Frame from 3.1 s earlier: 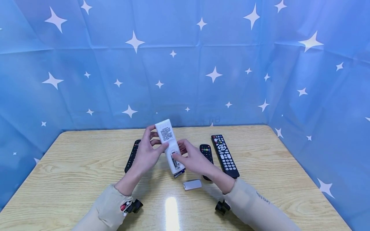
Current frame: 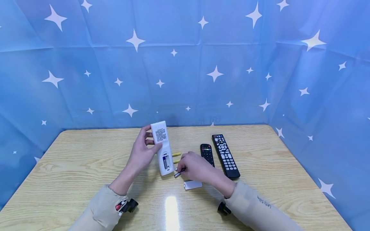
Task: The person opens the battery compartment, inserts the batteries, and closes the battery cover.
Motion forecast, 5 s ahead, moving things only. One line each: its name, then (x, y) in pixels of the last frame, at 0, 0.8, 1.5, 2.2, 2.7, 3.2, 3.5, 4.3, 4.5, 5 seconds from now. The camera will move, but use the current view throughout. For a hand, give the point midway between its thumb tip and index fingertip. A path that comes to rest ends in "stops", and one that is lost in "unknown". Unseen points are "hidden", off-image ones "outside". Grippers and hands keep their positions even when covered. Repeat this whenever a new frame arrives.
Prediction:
dark blue battery: (165, 162) (165, 164) (165, 163) (169, 161) (172, 160) (171, 158) (170, 158) (170, 161) stops
dark blue battery: (179, 174) (178, 177) (180, 168) (176, 163) (175, 160) (174, 159) (174, 160) stops
right hand: (184, 175) (183, 179) (185, 171) (182, 165) (181, 163) (179, 165) (179, 166) (178, 155) stops

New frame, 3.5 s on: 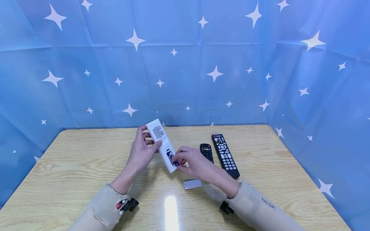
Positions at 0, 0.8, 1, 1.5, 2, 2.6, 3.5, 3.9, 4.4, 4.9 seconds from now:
white battery cover: (193, 184) (193, 184) (193, 184) (193, 184) (193, 184) (193, 184) (191, 186) (191, 188) (181, 183) (175, 172)
dark blue battery: (170, 158) (170, 161) (170, 161) (170, 162) (171, 164) (168, 165) stops
dark blue battery: (174, 160) (173, 160) (173, 161) (173, 162) (174, 162) (171, 164) (168, 165) (168, 165) (169, 166) (171, 163)
right hand: (179, 166) (178, 155) (177, 155) (177, 155) (178, 156) (186, 172) (190, 186) (190, 187) (183, 178) (180, 168)

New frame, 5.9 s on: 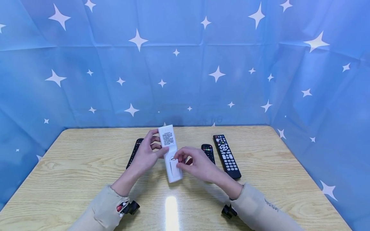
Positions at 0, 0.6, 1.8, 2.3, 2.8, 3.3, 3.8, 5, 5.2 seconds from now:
white remote control: (171, 154) (170, 153) (171, 152) (171, 151) (172, 150) (172, 150) (168, 151) (160, 159) (160, 159)

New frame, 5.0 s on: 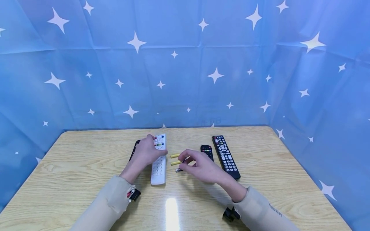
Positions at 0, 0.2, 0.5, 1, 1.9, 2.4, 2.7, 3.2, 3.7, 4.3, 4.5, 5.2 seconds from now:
rounded black remote control: (134, 150) (134, 150) (134, 150) (134, 150) (134, 150) (137, 158) (136, 158) (137, 154) (140, 151) (146, 147) (148, 146) (161, 150)
left hand: (165, 146) (164, 145) (165, 149) (166, 152) (151, 146) (145, 153) (143, 154) (144, 148) (149, 141) (157, 137) (159, 137) (167, 139)

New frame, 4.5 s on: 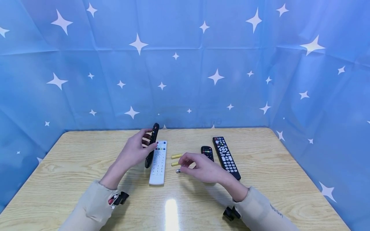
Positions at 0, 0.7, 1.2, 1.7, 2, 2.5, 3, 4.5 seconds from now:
rounded black remote control: (152, 145) (164, 148) (168, 148) (169, 147) (170, 147) (169, 148) (169, 148) (173, 148)
left hand: (160, 137) (168, 140) (171, 139) (170, 138) (171, 138) (169, 136) (168, 137) (171, 136)
right hand: (184, 168) (181, 166) (178, 161) (177, 159) (177, 159) (177, 159) (177, 160) (180, 161)

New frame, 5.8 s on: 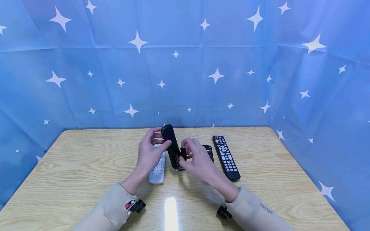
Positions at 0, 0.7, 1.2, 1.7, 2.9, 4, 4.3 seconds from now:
rounded black remote control: (172, 147) (164, 146) (162, 145) (161, 145) (161, 146) stops
black battery cover: (183, 155) (186, 170) (186, 177) (185, 180) stops
black and silver battery: hidden (178, 170) (178, 170) (178, 170) (179, 170) (179, 165) (180, 161)
left hand: (172, 135) (164, 135) (162, 134) (160, 133) (161, 134) stops
right hand: (186, 153) (188, 172) (191, 181) (187, 181) (182, 172) (181, 165) (179, 161)

